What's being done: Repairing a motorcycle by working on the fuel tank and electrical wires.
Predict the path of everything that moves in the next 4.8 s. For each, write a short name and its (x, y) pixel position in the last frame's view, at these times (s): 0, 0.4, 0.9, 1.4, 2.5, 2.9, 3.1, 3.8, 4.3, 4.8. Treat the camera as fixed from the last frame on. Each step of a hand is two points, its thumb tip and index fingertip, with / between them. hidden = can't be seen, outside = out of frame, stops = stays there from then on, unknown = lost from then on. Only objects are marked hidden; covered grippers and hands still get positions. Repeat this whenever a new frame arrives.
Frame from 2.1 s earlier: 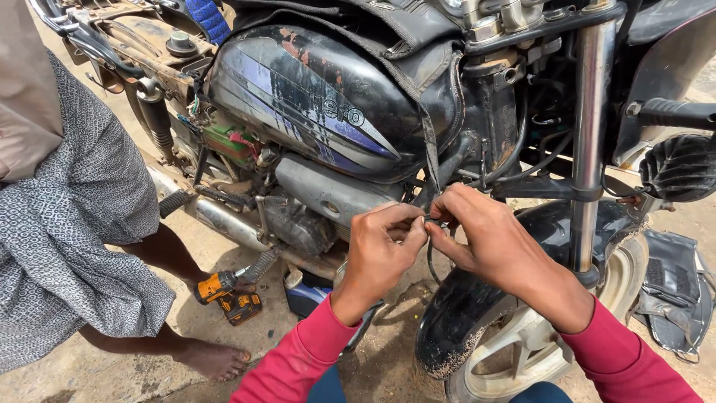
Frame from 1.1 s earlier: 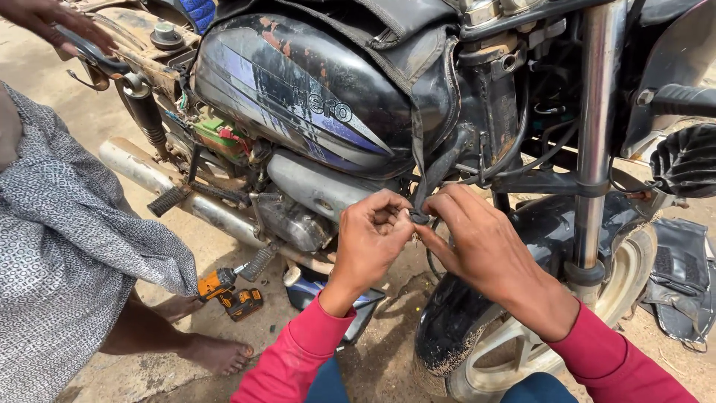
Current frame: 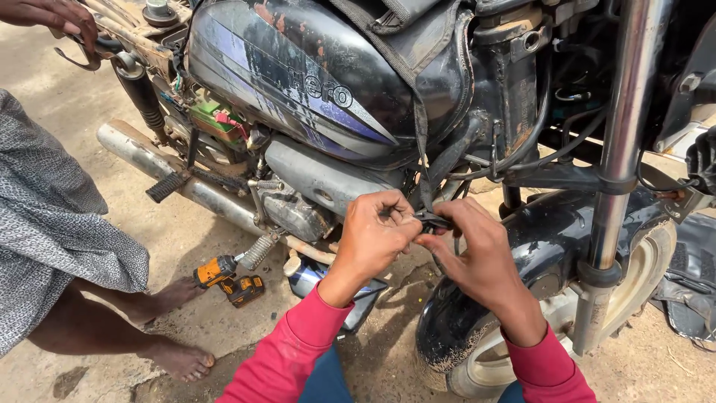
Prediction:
black tank cover strap: (425, 201) (426, 201) (374, 164) (408, 187) (407, 172) (379, 170) (437, 189) (382, 164) (412, 176) (421, 174)
left hand: (417, 223)/(411, 226) (422, 224)/(423, 222) (345, 215)/(349, 209) (415, 218)/(406, 218) (422, 196)/(412, 199) (396, 184)/(385, 198) (454, 231)/(450, 226) (409, 174)/(400, 178) (419, 185)/(418, 175) (429, 192)/(425, 171)
right hand: (421, 237)/(436, 212) (529, 262)/(492, 305) (446, 296)/(441, 293) (413, 212)/(416, 190) (429, 234)/(431, 236) (442, 234)/(436, 251) (476, 223)/(463, 211) (436, 191)/(437, 178) (441, 189)/(457, 175) (464, 188)/(468, 179)

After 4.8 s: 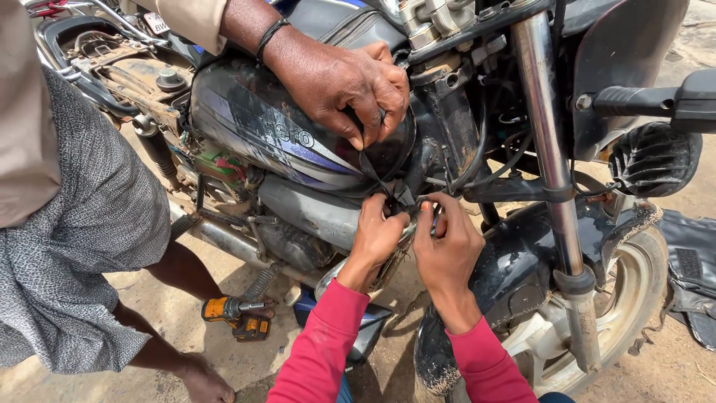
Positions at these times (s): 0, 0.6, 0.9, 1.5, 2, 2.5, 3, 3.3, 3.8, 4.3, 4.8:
black tank cover strap: (392, 196) (387, 192) (418, 219) (418, 222) (425, 234) (430, 222) (426, 224) (423, 229) (421, 233) (427, 218) (401, 169)
left hand: (402, 212)/(400, 193) (399, 220)/(400, 196) (407, 210)/(398, 190) (401, 204)/(396, 185) (405, 173)/(389, 170) (387, 153)/(384, 174) (392, 158)/(390, 171) (390, 159)/(389, 173) (390, 170)/(385, 183) (413, 214)/(427, 197) (403, 188)/(388, 167)
right hand: (426, 205)/(430, 197) (415, 199)/(420, 189) (436, 244)/(425, 251) (427, 251)/(414, 261) (436, 268)/(438, 264) (456, 242)/(441, 270) (454, 250)/(438, 275) (451, 256)/(436, 283) (445, 255)/(432, 281) (465, 244)/(450, 225) (424, 163)/(430, 158)

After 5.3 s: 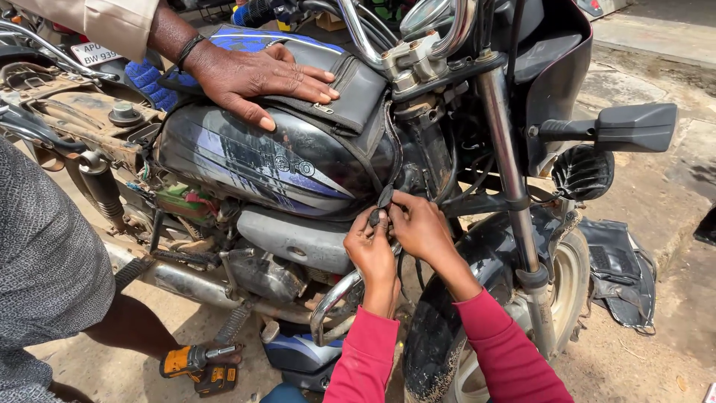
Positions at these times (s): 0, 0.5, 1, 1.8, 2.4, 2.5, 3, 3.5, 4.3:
black tank cover strap: (385, 198) (377, 201) (373, 197) (368, 191) (364, 200) (365, 199) (394, 216) (405, 202) (392, 205)
left hand: (383, 212)/(382, 207) (375, 214)/(374, 205) (373, 204)/(373, 197) (370, 200)/(369, 197) (375, 205)/(376, 209) (375, 206)/(375, 209) (380, 195)/(376, 199) (403, 205)/(406, 209) (403, 256)/(415, 240)
right hand: (390, 205)/(383, 200) (380, 203)/(379, 197) (385, 198)/(384, 191) (378, 197)/(379, 189) (369, 201)/(370, 202) (374, 196)/(374, 200) (404, 228)/(403, 237) (529, 265)/(520, 284) (400, 217)/(408, 211)

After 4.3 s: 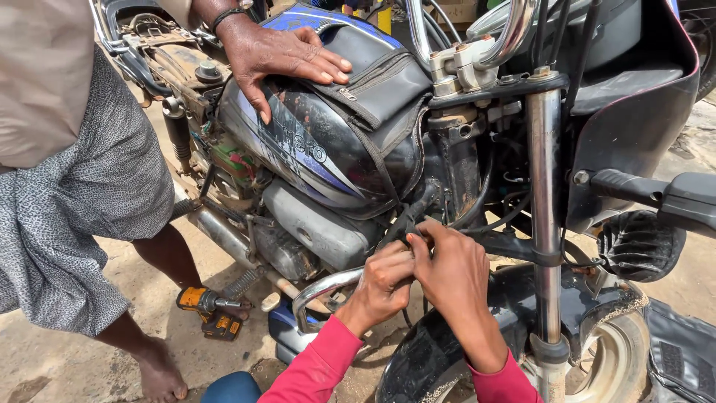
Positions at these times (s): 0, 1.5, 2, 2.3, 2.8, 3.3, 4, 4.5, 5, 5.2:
black tank cover strap: (405, 222) (394, 212) (391, 210) (389, 214) (394, 217) (385, 217) (397, 238) (404, 237) (410, 233) (403, 237)
left hand: (402, 279)/(418, 267) (393, 224)/(399, 229) (387, 220)/(393, 222) (385, 224)/(388, 224) (390, 224)/(391, 219) (390, 227)/(394, 228) (393, 223)/(389, 222) (401, 229)/(394, 229) (408, 222)/(393, 218) (405, 231)/(393, 222)
right hand: (408, 237)/(421, 234) (410, 209)/(421, 210) (402, 207)/(406, 193) (395, 226)/(406, 206) (403, 229)/(406, 211) (386, 236)/(389, 211) (415, 290)/(411, 281) (429, 257)/(421, 282) (424, 276)/(427, 293) (415, 290)/(420, 291)

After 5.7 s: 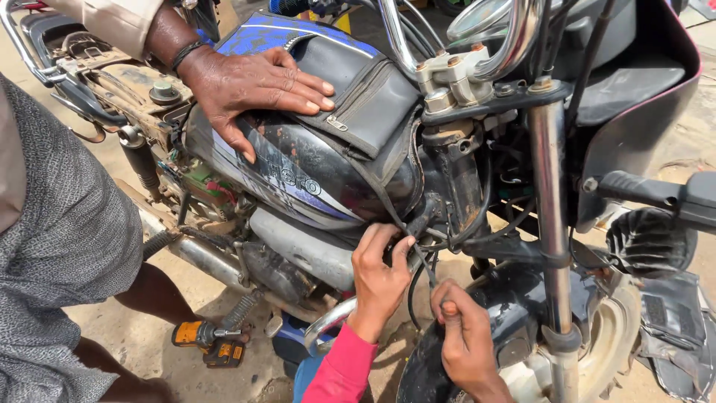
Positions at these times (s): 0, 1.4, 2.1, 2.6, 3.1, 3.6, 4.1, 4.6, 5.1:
black tank cover strap: (415, 246) (414, 230) (408, 229) (412, 226) (412, 226) (420, 240) (417, 240) (412, 237) (413, 230)
right hand: (444, 294)/(446, 318) (438, 232)/(434, 231) (420, 258)/(416, 233) (412, 257)/(400, 242) (416, 244)/(422, 237) (431, 268)/(437, 264) (450, 246)/(442, 258) (428, 258)/(436, 253) (412, 252)/(427, 244)

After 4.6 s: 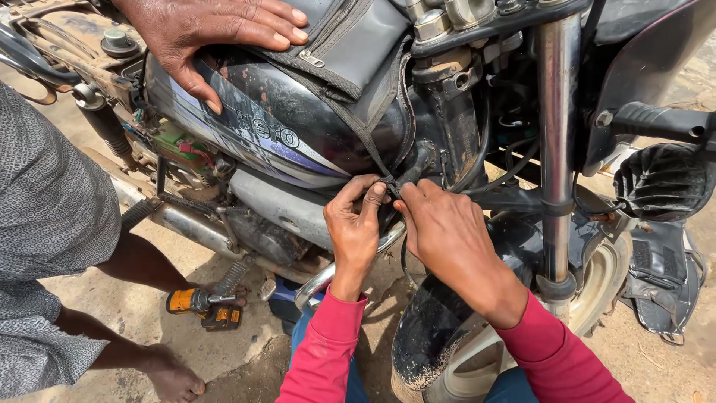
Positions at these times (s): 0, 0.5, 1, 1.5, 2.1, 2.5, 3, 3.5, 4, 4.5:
black tank cover strap: (392, 186) (392, 178) (388, 184) (399, 184) (404, 179) (406, 194) (409, 202) (413, 202) (405, 191) hidden
left hand: (383, 183)/(383, 182) (386, 181)/(386, 181) (384, 181)/(383, 181) (398, 181)/(400, 179) (405, 178)/(404, 178) (392, 185)/(393, 187) (392, 190)/(399, 184) (399, 180)/(396, 187) (361, 260)/(344, 237) (369, 226)/(355, 223)
right hand: (406, 204)/(414, 198) (388, 198)/(404, 189) (391, 209)/(399, 212) (418, 196)/(420, 215) (431, 200)/(419, 214) (430, 204)/(429, 225) (430, 208)/(429, 225) (431, 213)/(432, 231) (414, 274)/(416, 275) (406, 229)/(425, 216)

